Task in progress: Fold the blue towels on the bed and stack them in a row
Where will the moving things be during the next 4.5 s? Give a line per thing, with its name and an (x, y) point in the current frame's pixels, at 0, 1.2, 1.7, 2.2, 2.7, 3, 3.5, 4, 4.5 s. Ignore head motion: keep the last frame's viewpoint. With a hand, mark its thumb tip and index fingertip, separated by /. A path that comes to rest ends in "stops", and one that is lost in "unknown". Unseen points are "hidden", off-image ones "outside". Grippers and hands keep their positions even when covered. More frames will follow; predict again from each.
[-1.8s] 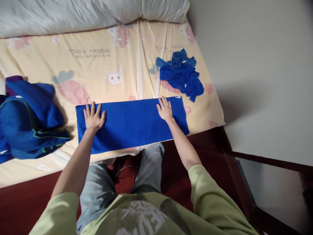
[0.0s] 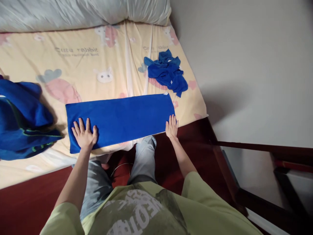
right hand: (168, 121)/(171, 115) (155, 144)/(154, 139) (130, 145)/(131, 144) (132, 140)/(131, 140) (133, 140)/(131, 139) (133, 141)/(132, 140) stops

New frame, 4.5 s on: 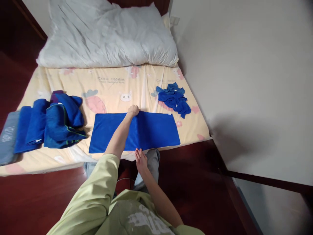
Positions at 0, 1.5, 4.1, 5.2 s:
blue rectangular towel: (136, 131) (122, 121) (123, 130) (123, 131)
left hand: (140, 110)/(138, 110) (51, 97)/(63, 94) (102, 149)/(101, 151) (100, 146)/(98, 147)
right hand: (141, 149)/(139, 150) (175, 91)/(173, 101) (140, 144)/(143, 148) (139, 142)/(143, 142)

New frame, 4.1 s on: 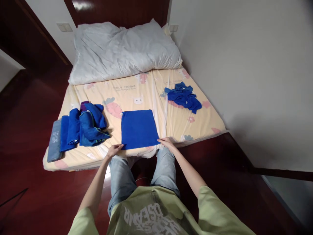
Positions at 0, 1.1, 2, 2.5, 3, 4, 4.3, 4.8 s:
left hand: (124, 145)/(123, 148) (122, 143)/(120, 144) (134, 121)/(130, 115) (131, 137)/(130, 130) (125, 154)/(128, 147) (123, 147)/(126, 144) (123, 147)/(125, 144) (122, 144)/(124, 143)
right hand: (157, 139)/(160, 143) (155, 138)/(159, 138) (147, 117)/(149, 111) (150, 132)/(150, 124) (157, 147)/(152, 142) (158, 144)/(154, 140) (160, 143)/(155, 140) (161, 142)/(156, 139)

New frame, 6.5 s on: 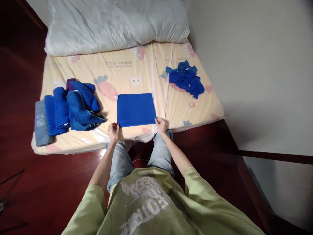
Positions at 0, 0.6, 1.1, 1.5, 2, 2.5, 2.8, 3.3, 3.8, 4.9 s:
blue rectangular towel: (136, 110) (136, 110) (136, 110) (136, 118) (136, 115) (135, 115) (135, 114) (135, 114) (135, 113) (135, 118)
left hand: (119, 124)/(117, 125) (123, 128)/(126, 121) (120, 128)/(124, 121) (117, 140)/(124, 132) (118, 131)/(119, 126) (117, 125)/(116, 123) (117, 124)/(116, 123) (117, 124)/(115, 122) (122, 130)/(124, 123) (118, 129)/(117, 126)
right hand: (155, 118)/(156, 120) (154, 125)/(149, 120) (155, 124)/(149, 120) (158, 131)/(150, 128) (154, 124)/(153, 121) (153, 118)/(154, 119) (152, 117)/(154, 118) (152, 116)/(154, 116) (153, 125)/(148, 119) (153, 123)/(152, 120)

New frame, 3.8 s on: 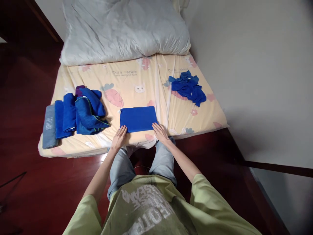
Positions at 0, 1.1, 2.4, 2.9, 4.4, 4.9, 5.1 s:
left hand: (125, 135)/(128, 128) (121, 134)/(121, 130) (120, 128)/(118, 126) (125, 134)/(127, 126) (121, 124)/(119, 123) (121, 124)/(119, 123) (119, 124)/(117, 121)
right hand: (155, 130)/(151, 125) (156, 129)/(155, 126) (154, 122)/(155, 123) (155, 130)/(150, 123) (153, 120)/(154, 119) (153, 120)/(154, 119) (154, 120)/(156, 117)

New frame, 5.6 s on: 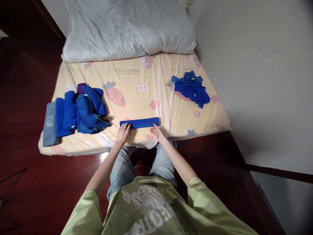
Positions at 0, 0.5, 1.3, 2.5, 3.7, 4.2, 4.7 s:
blue rectangular towel: (139, 123) (139, 113) (107, 102) (123, 99) stops
left hand: (130, 130)/(131, 124) (128, 126)/(127, 121) (113, 114)/(109, 113) (155, 153)/(156, 154) unknown
right hand: (153, 122)/(152, 127) (144, 108)/(147, 110) (96, 96)/(100, 93) (157, 146)/(158, 153) (199, 94)/(197, 93) (186, 93)/(185, 91) (135, 94)/(136, 97)

